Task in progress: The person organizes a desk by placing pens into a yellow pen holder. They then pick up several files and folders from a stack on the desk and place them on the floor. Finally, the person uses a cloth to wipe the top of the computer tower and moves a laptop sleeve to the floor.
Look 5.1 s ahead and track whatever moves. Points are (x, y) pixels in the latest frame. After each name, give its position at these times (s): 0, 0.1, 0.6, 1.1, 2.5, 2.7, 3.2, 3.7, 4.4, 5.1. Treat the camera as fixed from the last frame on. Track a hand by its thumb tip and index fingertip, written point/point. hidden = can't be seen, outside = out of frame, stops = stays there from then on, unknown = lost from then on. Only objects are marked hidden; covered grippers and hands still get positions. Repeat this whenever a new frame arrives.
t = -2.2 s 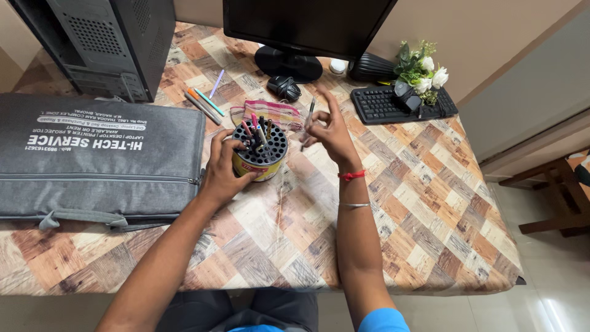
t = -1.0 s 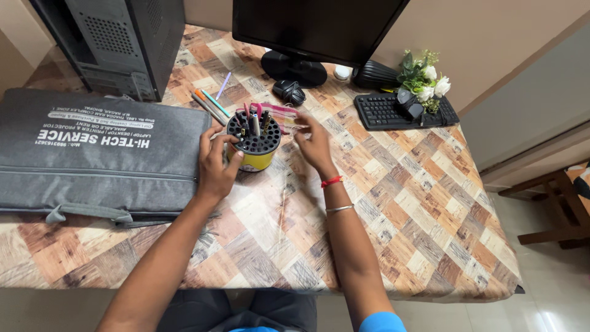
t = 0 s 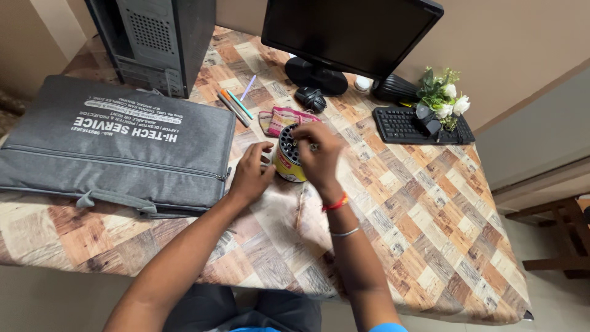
yellow pen holder: (289, 159) (303, 151) (303, 151) (303, 151) (299, 161) (297, 161) (298, 157) (298, 157) (297, 159) (308, 151)
gray pen: (232, 110) (232, 110) (227, 103) (242, 151) (324, 128) (321, 127) (314, 134) (307, 140) stops
orange-capped pen: (235, 106) (235, 106) (230, 99) (247, 149) (276, 161) (276, 161) (276, 161) (257, 179) (327, 120) (312, 139)
teal pen: (241, 104) (241, 104) (237, 100) hidden hidden (279, 162) stops
left hand: (273, 165)/(270, 144) (251, 149)/(253, 135) (220, 134)/(208, 124) (225, 136)/(213, 126) (286, 180)/(291, 159) (285, 181)/(290, 159) (245, 147)/(250, 135) (232, 145)/(234, 134) (278, 180)/(288, 160) (248, 147)/(247, 135)
right hand: (306, 137)/(297, 132) (278, 136)/(268, 124) (242, 115)/(241, 114) (255, 162)/(256, 161) (317, 141)/(339, 94) (314, 143)/(326, 101) (306, 133)/(309, 122) (258, 187)/(250, 156) (315, 133)/(329, 102) (276, 155)/(272, 144)

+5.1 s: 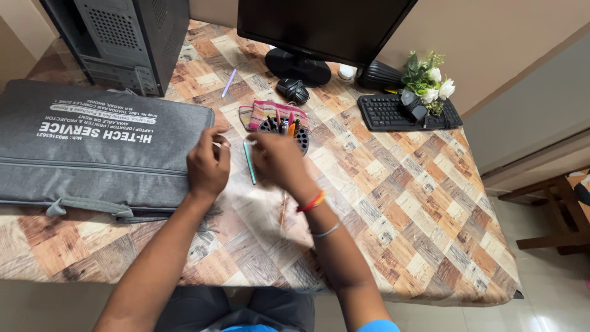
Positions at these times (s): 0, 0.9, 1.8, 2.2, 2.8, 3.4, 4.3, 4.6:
yellow pen holder: (288, 143) (273, 151) (274, 150) (269, 147) (255, 151) stops
gray pen: (283, 132) (283, 132) (273, 134) (264, 132) (252, 133) hidden hidden hidden
gray pen: (286, 132) (286, 132) (275, 132) (267, 130) (255, 130) hidden hidden hidden
orange-capped pen: (291, 131) (291, 131) (282, 134) (274, 133) (259, 135) stops
teal pen: (250, 162) (290, 134) (313, 116) (299, 119) (276, 124) (284, 120) (278, 123) (284, 121)
left hand: (226, 143)/(223, 130) (252, 168)/(259, 146) (259, 161)/(250, 143) (268, 174)/(261, 158) (257, 157)/(235, 143) (236, 148)/(237, 140) (256, 161)/(240, 142) (257, 161)/(240, 141)
right hand: (254, 149)/(250, 139) (290, 145)/(296, 97) (309, 121)/(326, 91) (295, 122)/(313, 92) (272, 132)/(279, 105) (284, 118)/(301, 97) (280, 124)/(284, 103) (285, 119)/(288, 100)

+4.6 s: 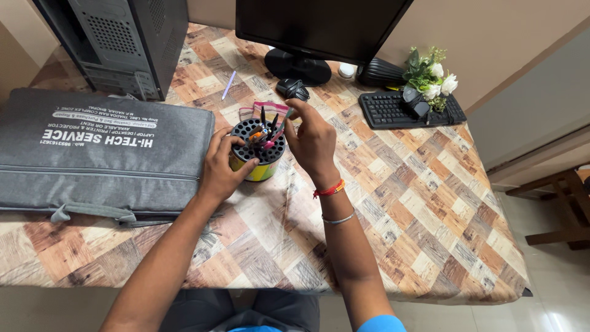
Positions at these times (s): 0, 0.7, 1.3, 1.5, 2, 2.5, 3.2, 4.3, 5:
yellow pen holder: (257, 152) (254, 151) (245, 162) (240, 160) (254, 157) (242, 154) (246, 151) stops
orange-capped pen: (256, 136) (256, 136) (241, 147) (236, 147) (244, 144) (232, 142) (241, 136) (254, 145) (254, 145)
teal pen: (283, 122) (266, 132) hidden hidden hidden hidden hidden hidden hidden
light purple pen: (229, 85) (229, 85) (229, 85) (220, 77) (242, 116) hidden hidden (280, 163) (282, 156)
pink checked cloth: (274, 113) (274, 113) (286, 116) (280, 113) (286, 114) (291, 121) (310, 141) (323, 142) (329, 149)
left hand: (257, 162)/(241, 143) (251, 158)/(236, 145) (244, 150)/(223, 156) (251, 154)/(222, 155) (263, 174)/(239, 144) (255, 169)/(226, 146) (250, 165)/(230, 141) stops
right hand: (284, 119)/(287, 100) (287, 118)/(287, 106) (243, 104)/(231, 90) (229, 103)/(227, 101) (262, 109)/(262, 104) (256, 134)/(253, 123) (279, 152)/(278, 151) (281, 169)/(275, 159) (278, 159)/(277, 154)

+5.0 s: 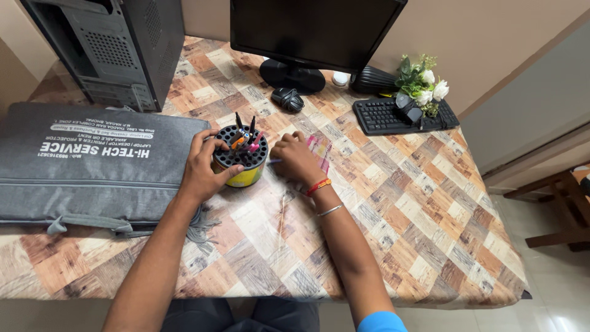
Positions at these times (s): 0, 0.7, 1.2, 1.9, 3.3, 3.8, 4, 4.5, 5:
yellow pen holder: (241, 158) (247, 162) (251, 165) (251, 165) (252, 166) (251, 166) (251, 165) (252, 166) (251, 158)
light purple pen: (275, 161) (279, 132) (269, 139) (270, 136) (267, 141) stops
pink checked cloth: (319, 153) (296, 168) stops
left hand: (243, 168)/(225, 149) (247, 178)/(229, 145) (252, 187)/(235, 151) (252, 186)/(235, 151) (254, 186)/(236, 151) (253, 186)/(236, 151) (253, 185)/(235, 151) (252, 185)/(235, 151) (248, 170)/(228, 140)
right hand: (273, 165)/(272, 160) (287, 124)/(300, 106) (271, 131)/(278, 118) (272, 132)/(282, 107) (269, 136)/(268, 112) (274, 133)/(273, 109) (274, 132)/(276, 105) (273, 133)/(274, 113) (270, 128)/(278, 109)

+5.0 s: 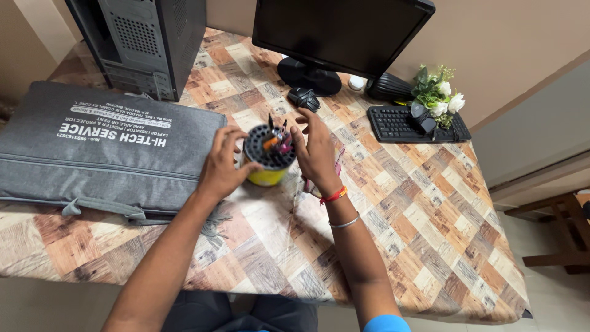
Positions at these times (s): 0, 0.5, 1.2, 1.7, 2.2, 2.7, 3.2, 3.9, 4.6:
yellow pen holder: (268, 156) (265, 139) (258, 137) stops
orange-capped pen: (270, 143) (267, 124) (262, 121) stops
light purple pen: (287, 140) (282, 121) (277, 119) stops
left hand: (263, 167)/(246, 136) (245, 163)/(238, 130) (245, 154)/(238, 148) (241, 154)/(237, 151) (241, 152)/(236, 146) (245, 158)/(236, 141) stops
right hand: (291, 127)/(300, 108) (262, 166)/(281, 132) (275, 160)/(289, 146) (272, 162)/(275, 161) (270, 164)/(273, 164) stops

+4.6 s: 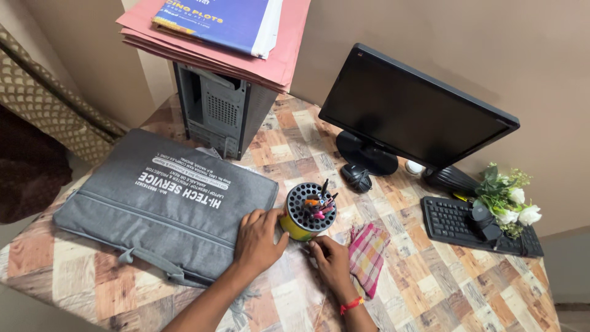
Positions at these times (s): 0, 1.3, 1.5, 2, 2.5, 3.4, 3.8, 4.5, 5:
folded newspaper with blue advert: (221, 18) (221, 18) (221, 18) (221, 18) (221, 18) outside outside outside outside
left hand: (287, 234)/(282, 214) (278, 243)/(276, 220) (269, 245)/(265, 224) (228, 212)/(218, 186) (163, 117)/(146, 74) (169, 3)/outside (164, 12)/(151, 2) (43, 47)/(33, 26) outside
right hand: (313, 242)/(313, 242) (306, 255)/(310, 251) (295, 258)/(294, 257) (253, 215)/(253, 212) (249, 130)/(251, 122) (279, 37)/(282, 32) (281, 42)/(284, 38) (120, 16)/(122, 21) outside

